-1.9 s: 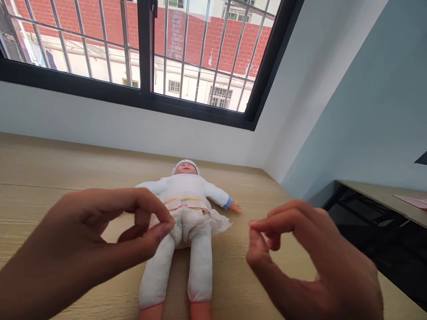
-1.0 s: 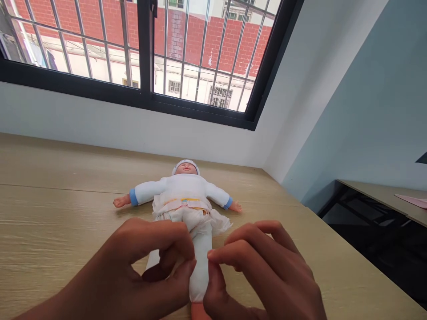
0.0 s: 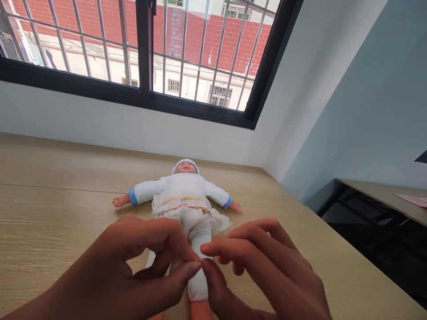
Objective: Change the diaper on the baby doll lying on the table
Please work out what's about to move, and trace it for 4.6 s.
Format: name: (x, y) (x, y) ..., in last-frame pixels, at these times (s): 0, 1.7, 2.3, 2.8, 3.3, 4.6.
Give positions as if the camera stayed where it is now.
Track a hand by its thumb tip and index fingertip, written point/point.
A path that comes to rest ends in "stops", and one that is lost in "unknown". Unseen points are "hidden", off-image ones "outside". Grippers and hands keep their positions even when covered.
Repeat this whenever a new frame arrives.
thin pale string: (202, 260) (190, 252) (195, 247) (207, 236) (209, 230) (276, 188)
left hand: (190, 240)/(180, 257) (180, 244)/(164, 263) (190, 239)/(182, 252) (210, 232)/(207, 256) (212, 224)/(211, 243) (213, 250)/(215, 259)
right hand: (218, 254)/(213, 259) (240, 232)/(238, 254) (232, 235)/(236, 251) (202, 247)/(211, 245) (187, 265)/(207, 269) (271, 193)/(277, 210)

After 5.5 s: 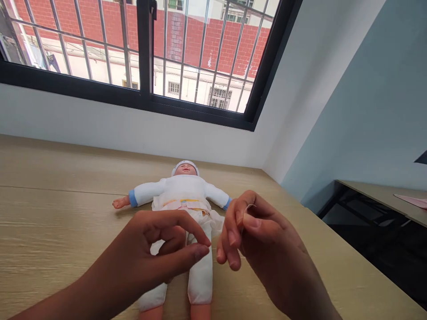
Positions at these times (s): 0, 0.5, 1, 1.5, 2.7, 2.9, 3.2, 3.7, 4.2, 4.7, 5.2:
thin pale string: (249, 208) (276, 216) (248, 229) (259, 222) hidden hidden hidden hidden hidden hidden hidden
left hand: (211, 243)/(201, 259) (200, 233)/(192, 244) (198, 247)/(199, 250) (188, 230)/(186, 244) (191, 240)/(190, 258) (199, 237)/(194, 255) (193, 244)/(188, 268) (193, 254)/(209, 274) (186, 226)/(193, 242) (159, 207)/(164, 210) (182, 243)/(188, 258)
right hand: (241, 215)/(247, 234) (272, 197)/(277, 223) (244, 215)/(251, 236) (260, 205)/(261, 225) (241, 234)/(238, 231) (215, 243)/(211, 244) (207, 251)/(204, 256) (220, 254)/(220, 270) (232, 260)/(224, 264) (231, 258)/(227, 264) (228, 249)/(229, 256)

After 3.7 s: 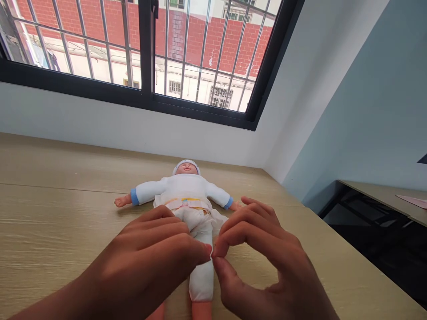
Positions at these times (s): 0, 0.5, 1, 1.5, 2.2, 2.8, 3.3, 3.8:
left hand: (196, 252)/(211, 271) (189, 224)/(196, 241) (162, 205)/(167, 208) (184, 241)/(191, 255) (186, 250)/(193, 262) (187, 238)/(193, 250) unknown
right hand: (222, 252)/(222, 268) (234, 258)/(226, 262) (233, 256)/(229, 262) (230, 247)/(231, 255) (212, 257)/(214, 252) (234, 252)/(231, 263) (240, 249)/(238, 257) (240, 245)/(238, 254)

